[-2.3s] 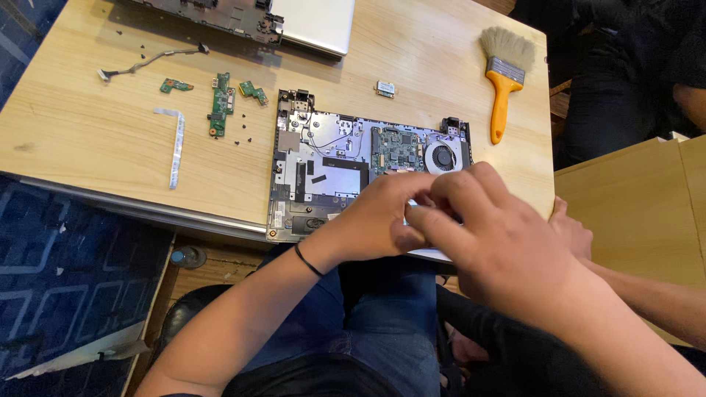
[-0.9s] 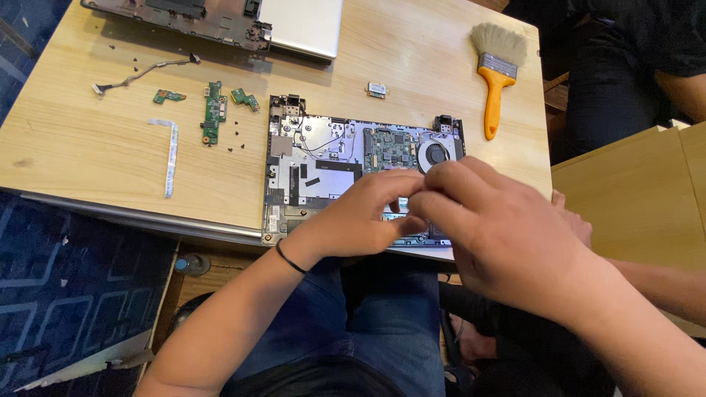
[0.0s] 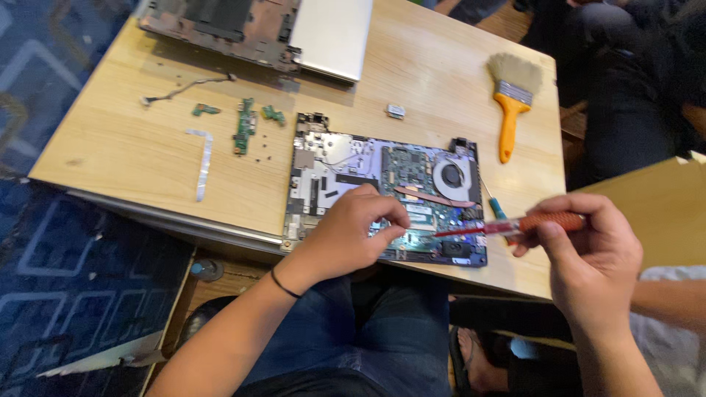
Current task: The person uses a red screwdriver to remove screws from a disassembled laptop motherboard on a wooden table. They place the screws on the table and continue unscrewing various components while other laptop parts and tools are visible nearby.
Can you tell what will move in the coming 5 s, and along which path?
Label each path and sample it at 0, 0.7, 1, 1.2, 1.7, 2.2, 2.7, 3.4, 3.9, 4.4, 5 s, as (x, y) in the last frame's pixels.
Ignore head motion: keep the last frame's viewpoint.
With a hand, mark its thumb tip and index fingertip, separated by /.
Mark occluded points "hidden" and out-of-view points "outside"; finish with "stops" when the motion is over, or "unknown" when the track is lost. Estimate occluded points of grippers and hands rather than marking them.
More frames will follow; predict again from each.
red screwdriver: (505, 227) (515, 236) (505, 240) (500, 244) (470, 246) (463, 225) (468, 232) (501, 224) (463, 219) (438, 221) (417, 226)
tiny black screw: (406, 229) (165, 145) stops
tiny black screw: hidden hidden hidden hidden hidden hidden hidden hidden (351, 212) (148, 153) (148, 152)
left hand: (398, 228)/(401, 228) (143, 134)/(157, 124) (268, 186)/(278, 187) (353, 238)/(364, 235) (433, 239)/(445, 236) (481, 245)/(473, 237) (473, 246)/(474, 240) (446, 238)/(463, 209) (346, 212)/(347, 212) (144, 161)/(140, 154) (146, 157)/(145, 150)
right hand: (540, 217)/(545, 209) (545, 231)/(552, 224) (536, 236)/(543, 229) (528, 239)/(536, 233) (484, 241)/(514, 250) (501, 259)/(475, 242) (486, 251)/(483, 237) (537, 217)/(534, 207) (504, 199)/(500, 199) (471, 209)/(467, 203) (446, 220)/(435, 217)

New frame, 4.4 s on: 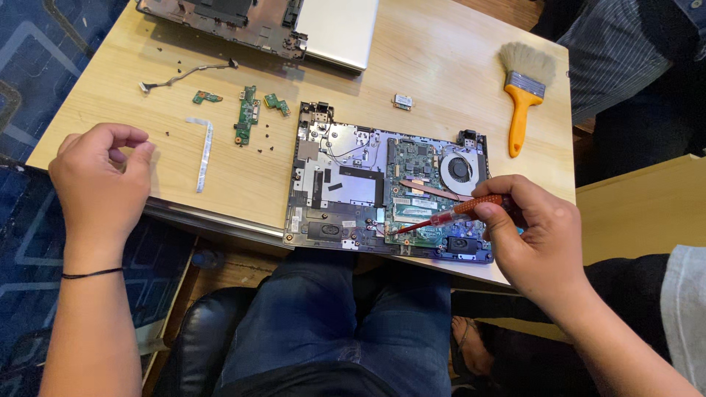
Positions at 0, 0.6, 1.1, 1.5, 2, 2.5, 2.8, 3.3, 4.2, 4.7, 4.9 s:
red screwdriver: (447, 217) (426, 222) (399, 229) (413, 203) (406, 209) (420, 209) (438, 197) (466, 197) (556, 243) (553, 245) (549, 244)
tiny black screw: (150, 141) (150, 140) (165, 142) (165, 142) (165, 142) (165, 142) (165, 142) (165, 142) hidden hidden hidden
tiny black screw: hidden hidden hidden hidden hidden hidden (390, 210) (263, 166) (161, 147) stops
left hand: (146, 149)/(142, 142) (148, 145)/(147, 138) (292, 166)/(306, 157) (416, 224)/(412, 215) (429, 239)/(407, 218) (409, 234)/(419, 198) (386, 220)/(398, 208) (259, 170)/(260, 166) (126, 158)/(125, 151) stops
right hand: (482, 205)/(478, 200) (456, 217)/(445, 213) (446, 232)/(430, 227) (445, 247)/(405, 218) (407, 225)/(424, 213) (455, 221)/(431, 207) (470, 195)/(456, 186) (493, 187)/(492, 183) (592, 228)/(591, 234) (583, 242)/(576, 241) (600, 246)/(566, 255)

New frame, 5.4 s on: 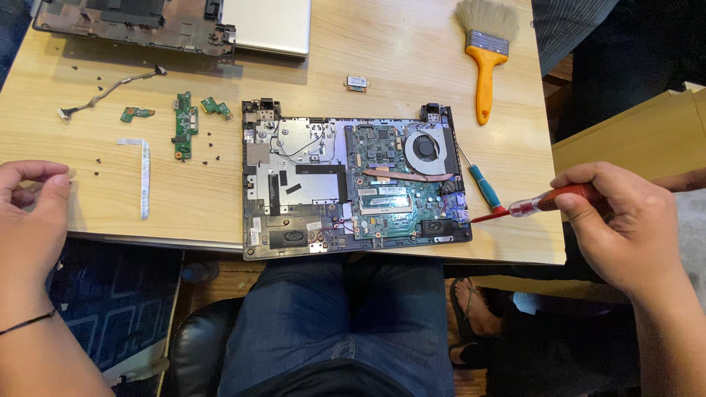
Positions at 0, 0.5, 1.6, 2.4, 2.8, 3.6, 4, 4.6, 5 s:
red screwdriver: (527, 206) (507, 213) (515, 205) (562, 187) (598, 174) (541, 198) (532, 197) stops
tiny black screw: hidden hidden hidden (455, 199) (94, 145) (70, 181) stops
left hand: (61, 179)/(61, 172) (320, 190)/(336, 179) (516, 226)/(529, 212) (445, 201)/(447, 199) (99, 148)/(103, 151) (311, 176)/(313, 168) (438, 203)/(447, 209) (445, 198)/(456, 204) (438, 190)/(450, 192)
right hand: (562, 194)/(556, 189) (536, 212)/(532, 205) (539, 207)/(536, 199) (613, 179)/(611, 165) (604, 270)/(573, 240) (584, 217)/(577, 214) (562, 217)/(566, 213) stops

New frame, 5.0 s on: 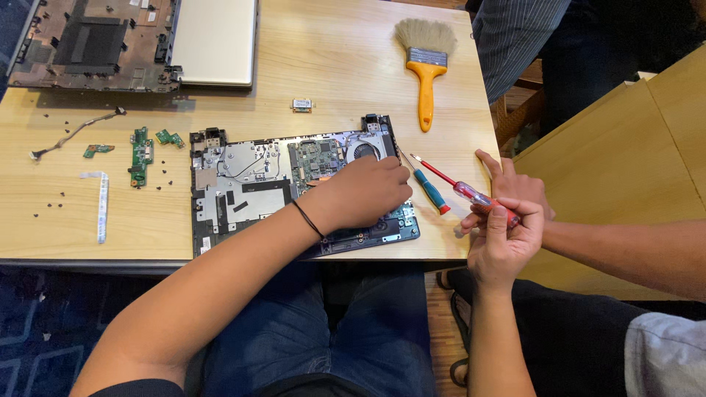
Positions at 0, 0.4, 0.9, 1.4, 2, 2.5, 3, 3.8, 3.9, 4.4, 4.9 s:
red screwdriver: (470, 193) (468, 195) (474, 189) (471, 192) (407, 259) (410, 260) (409, 260) (415, 259) (423, 258) (485, 194) (461, 194)
black coin battery with wire: hidden hidden hidden hidden hidden hidden (376, 169) (261, 126) (260, 122) (270, 127) (279, 133)
left hand: (386, 196)/(397, 197) (386, 195)/(396, 197) (387, 197)/(394, 196) (383, 194)/(395, 196) (377, 207)/(391, 207) (379, 189)/(390, 192) (391, 145)/(392, 144) (267, 108)/(271, 104) (263, 105)/(268, 99) (262, 109)/(271, 99) (274, 115)/(278, 107)
right hand: (501, 206)/(504, 201) (498, 207)/(502, 204) (494, 204)/(500, 211) (487, 209)/(498, 195) (392, 239)/(394, 217) (394, 237)/(391, 218) (397, 233)/(391, 219) (401, 229)/(398, 211) (407, 227)/(411, 199) (447, 212)/(472, 195) (462, 220)/(475, 200)

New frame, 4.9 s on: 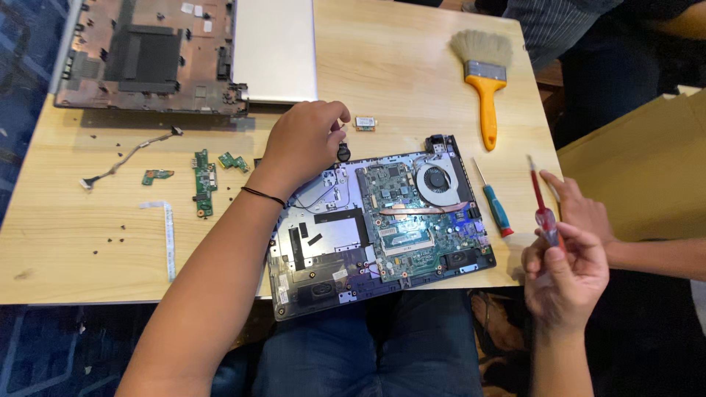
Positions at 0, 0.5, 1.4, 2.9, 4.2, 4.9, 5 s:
red screwdriver: (546, 223) (454, 201) (443, 186) hidden (412, 213) (413, 180) (414, 180)
left hand: (338, 133)/(343, 126) (337, 132)/(348, 125) (339, 135)/(340, 131) (419, 226)/(425, 203) (410, 213)/(417, 209) (397, 169)/(402, 166) (399, 172)/(407, 169)
right hand: (550, 251)/(561, 229) (481, 201)/(503, 180) (460, 177)/(482, 157) (418, 216)/(400, 189) (436, 211)/(404, 195) (447, 174)/(422, 163) (446, 173)/(422, 165)

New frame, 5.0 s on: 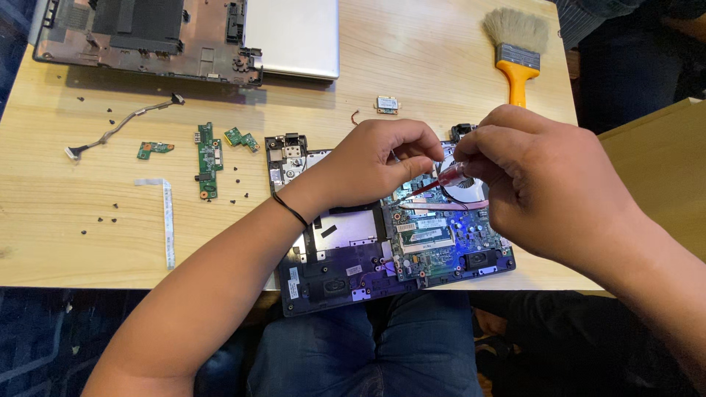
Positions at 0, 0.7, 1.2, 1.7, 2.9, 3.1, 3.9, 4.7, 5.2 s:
red screwdriver: (450, 175) hidden hidden (422, 180) (449, 163) (456, 178) (458, 187) (466, 183) (468, 186)
left hand: (431, 165)/(440, 162) (426, 185)/(434, 188) (426, 191)/(445, 179) (432, 192)/(432, 186) (445, 172)/(457, 158) (442, 187)/(464, 166) (443, 201)/(454, 201) (452, 195)/(475, 184) (451, 198)/(474, 185)
right hand: (488, 170)/(461, 159) (439, 177)/(463, 162) (470, 200)/(438, 180) (471, 201)/(437, 163) (507, 172)/(452, 155) (495, 176)/(468, 170) (499, 191)/(455, 186) (525, 194)/(487, 186) (512, 192)/(482, 190)

